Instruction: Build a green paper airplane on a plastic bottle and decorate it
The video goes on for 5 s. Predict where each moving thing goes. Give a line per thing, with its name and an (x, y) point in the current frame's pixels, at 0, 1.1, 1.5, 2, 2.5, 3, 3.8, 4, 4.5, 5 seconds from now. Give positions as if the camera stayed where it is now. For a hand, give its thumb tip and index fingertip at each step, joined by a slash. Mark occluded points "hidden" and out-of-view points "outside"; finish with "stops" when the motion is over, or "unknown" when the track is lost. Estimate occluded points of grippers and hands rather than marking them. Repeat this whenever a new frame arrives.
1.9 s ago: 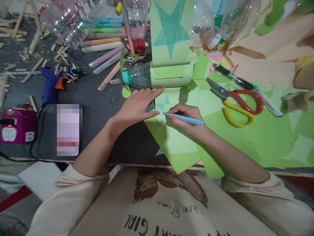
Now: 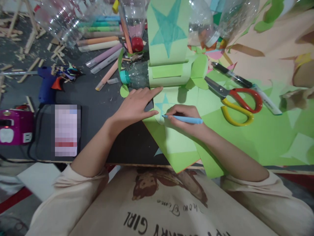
light blue marker pen: (183, 119) (185, 117) (185, 116) (189, 114) (187, 119) (188, 118) (188, 118) (188, 118) (188, 119) (195, 106)
right hand: (168, 117)/(170, 122) (169, 117)/(171, 122) (170, 115)/(171, 119) (171, 110)/(173, 117) (170, 117)/(171, 118) (170, 117)/(172, 120) (171, 117)/(174, 121) (171, 116)/(175, 121) (171, 118)/(174, 122) (176, 104)/(179, 106)

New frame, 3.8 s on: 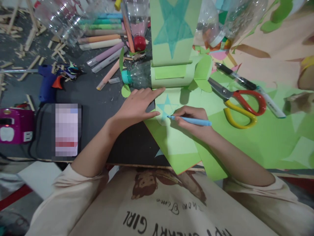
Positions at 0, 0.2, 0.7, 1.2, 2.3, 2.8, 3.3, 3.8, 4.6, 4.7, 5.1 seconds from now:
light blue marker pen: (190, 120) (190, 120) (190, 121) (197, 107) (200, 107) (197, 107) (195, 108) (196, 107) (199, 107) (197, 107) (200, 107)
right hand: (172, 118)/(176, 122) (173, 118)/(177, 122) (173, 119)/(175, 124) (179, 105)/(181, 107) (182, 108)/(184, 111) (180, 106)/(180, 108) (177, 107)/(180, 110) (180, 107)/(181, 109) (180, 107)/(184, 111) (180, 106)/(182, 109) (182, 108)/(185, 112)

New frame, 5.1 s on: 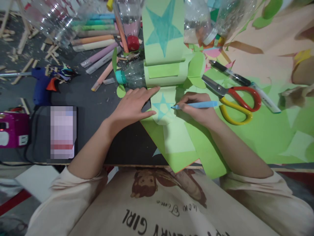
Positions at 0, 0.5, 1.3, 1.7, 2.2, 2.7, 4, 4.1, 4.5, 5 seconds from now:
light blue marker pen: (195, 105) (195, 105) (194, 105) (195, 105) (197, 104) (198, 104) (189, 112) (189, 112) (190, 112) (191, 110)
right hand: (178, 106)/(180, 110) (179, 106)/(180, 110) (180, 104)/(181, 108) (180, 104)/(181, 107) (181, 104)/(183, 107) (182, 103)/(184, 106) (174, 113)/(177, 118) (174, 114)/(177, 118) (175, 114)/(177, 118) (177, 112)/(178, 115)

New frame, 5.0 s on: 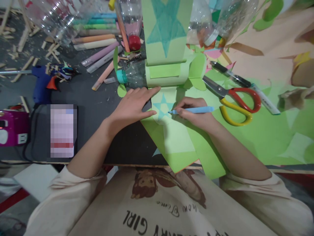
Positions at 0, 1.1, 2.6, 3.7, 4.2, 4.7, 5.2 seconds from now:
light blue marker pen: (191, 110) (193, 107) (193, 108) (192, 110) (194, 108) (198, 106) (183, 109)
right hand: (177, 112)/(178, 115) (173, 106)/(179, 114) (176, 109)/(184, 117) (175, 110)/(181, 118) (177, 110)/(184, 117) (178, 103)/(179, 110) (167, 109)/(167, 109)

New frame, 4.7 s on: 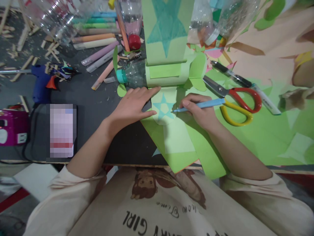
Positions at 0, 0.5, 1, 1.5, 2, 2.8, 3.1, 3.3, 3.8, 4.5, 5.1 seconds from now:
light blue marker pen: (199, 106) (183, 109) (183, 112) (183, 109) (183, 110) (184, 108) (184, 111) (184, 112) (185, 108) stops
right hand: (178, 103)/(179, 110) (167, 109)/(167, 109) (167, 113)/(167, 115) (167, 109)/(168, 109) (167, 111)/(168, 112) (168, 108)/(169, 108) (169, 112)/(170, 114) (169, 114)/(170, 116) (170, 107)/(171, 109) (169, 111)/(173, 112) (170, 110)/(173, 113)

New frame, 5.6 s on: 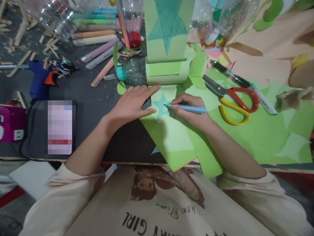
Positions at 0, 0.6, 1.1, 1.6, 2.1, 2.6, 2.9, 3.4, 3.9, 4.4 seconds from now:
light blue marker pen: (186, 108) (186, 109) (187, 108) (188, 108) (188, 106) (189, 107) (190, 107) (190, 106) (192, 106) (193, 99)
left hand: (159, 110)/(159, 87) (160, 110)/(159, 87) (159, 109)/(159, 87) (159, 110)/(159, 87) (159, 109)/(159, 86) (159, 110)/(159, 86) (159, 109)/(159, 87) (159, 110)/(159, 87) (158, 110)/(158, 89) (113, 81)/(113, 78)
right hand: (169, 107)/(172, 110) (172, 110)/(174, 113) (171, 107)/(174, 110) (173, 110)/(176, 113) (173, 105)/(176, 109) (175, 108)/(178, 112) (174, 106)/(178, 110) (176, 107)/(179, 111) (177, 107)/(181, 111) (189, 99)/(180, 98)

